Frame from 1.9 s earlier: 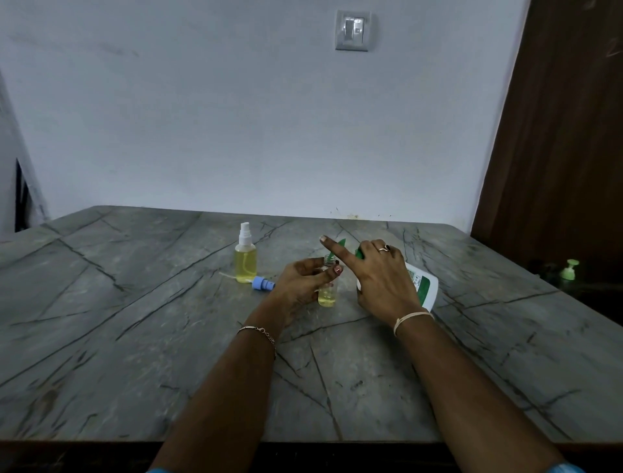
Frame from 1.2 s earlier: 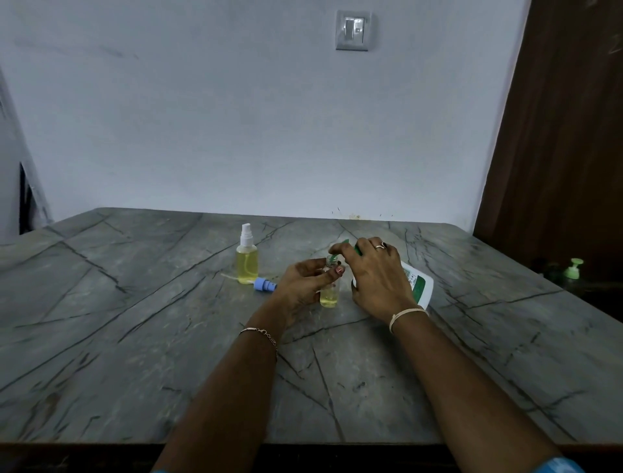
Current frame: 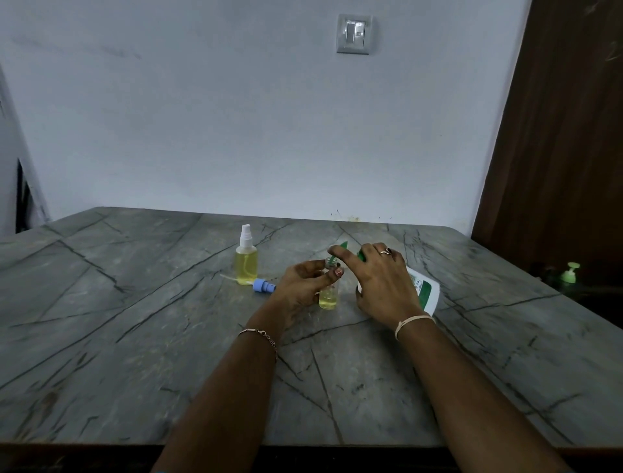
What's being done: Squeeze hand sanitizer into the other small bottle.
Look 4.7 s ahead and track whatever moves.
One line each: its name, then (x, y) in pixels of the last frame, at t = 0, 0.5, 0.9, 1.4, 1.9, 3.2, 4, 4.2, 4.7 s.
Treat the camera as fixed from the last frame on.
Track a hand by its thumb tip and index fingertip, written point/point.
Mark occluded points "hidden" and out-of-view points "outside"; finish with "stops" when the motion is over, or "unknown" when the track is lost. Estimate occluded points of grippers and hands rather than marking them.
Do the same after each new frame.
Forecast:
left hand: (342, 272)/(339, 265) (341, 272)/(336, 265) (347, 304)/(335, 265) stops

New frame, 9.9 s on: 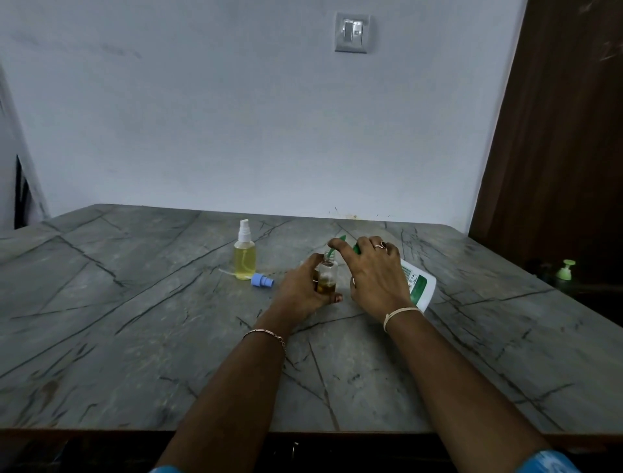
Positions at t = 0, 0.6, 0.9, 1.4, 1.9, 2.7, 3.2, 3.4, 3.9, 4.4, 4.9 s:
right hand: (355, 276)/(335, 236) (356, 275)/(334, 236) (351, 274)/(335, 237) (356, 277)/(336, 237) (355, 277)/(333, 233) (354, 278)/(333, 237) (346, 287)/(329, 229) (360, 280)/(334, 230) (353, 279)/(335, 236) (353, 282)/(336, 238) (358, 282)/(336, 237)

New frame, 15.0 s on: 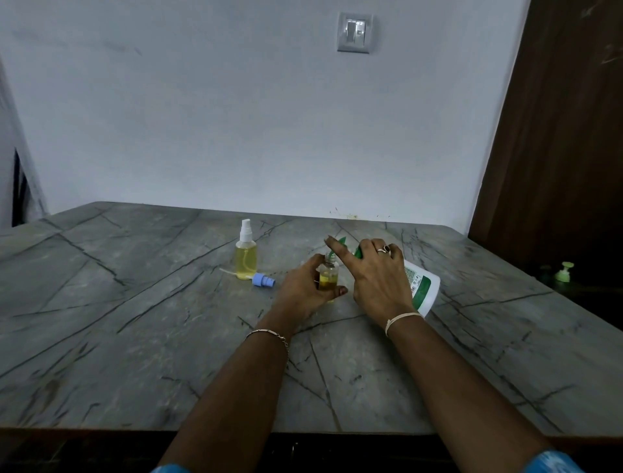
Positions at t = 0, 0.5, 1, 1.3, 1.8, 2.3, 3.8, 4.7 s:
left hand: (349, 286)/(332, 260) (347, 287)/(330, 258) (348, 287)/(329, 257) (347, 287)/(330, 258) (349, 288)/(328, 258) (348, 289)/(329, 259) (346, 291)/(332, 277) (347, 293)/(332, 278)

